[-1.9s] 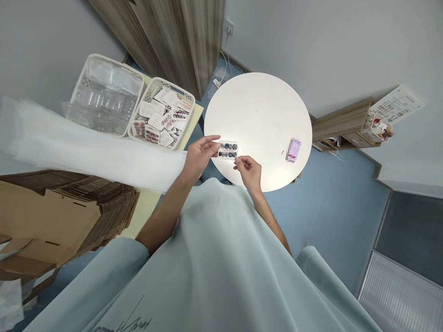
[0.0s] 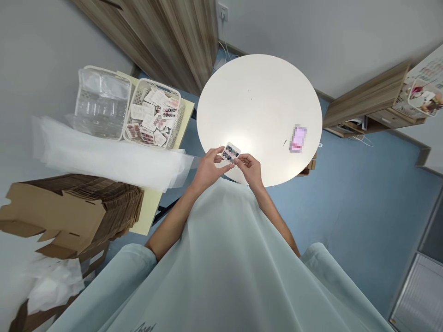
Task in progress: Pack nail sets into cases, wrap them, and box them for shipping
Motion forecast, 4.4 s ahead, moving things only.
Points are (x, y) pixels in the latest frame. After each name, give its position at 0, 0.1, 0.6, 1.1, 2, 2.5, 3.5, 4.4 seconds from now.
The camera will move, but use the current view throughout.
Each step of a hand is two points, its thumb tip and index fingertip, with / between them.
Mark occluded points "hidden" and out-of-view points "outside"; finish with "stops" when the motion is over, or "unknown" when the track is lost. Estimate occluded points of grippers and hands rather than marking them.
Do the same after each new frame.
card of dark press-on nails: (231, 153) (231, 155) (224, 160) (220, 157) hidden hidden (219, 158) (219, 158)
small clear plastic case: hidden hidden hidden hidden hidden (74, 121) (206, 159) (249, 176)
left hand: (235, 166)/(226, 148) (233, 164)/(226, 150) (218, 161)/(219, 157) (206, 157)/(208, 154) (93, 129)/(60, 112) (98, 127)/(55, 110) (207, 173)/(214, 145) (255, 188)/(256, 164)
right hand: (233, 157)/(236, 159) (235, 157)/(237, 159) (226, 160)/(228, 163) (225, 160)/(226, 158) (145, 134)/(156, 133) (139, 134)/(152, 134) (196, 174)/(208, 151) (243, 189)/(245, 169)

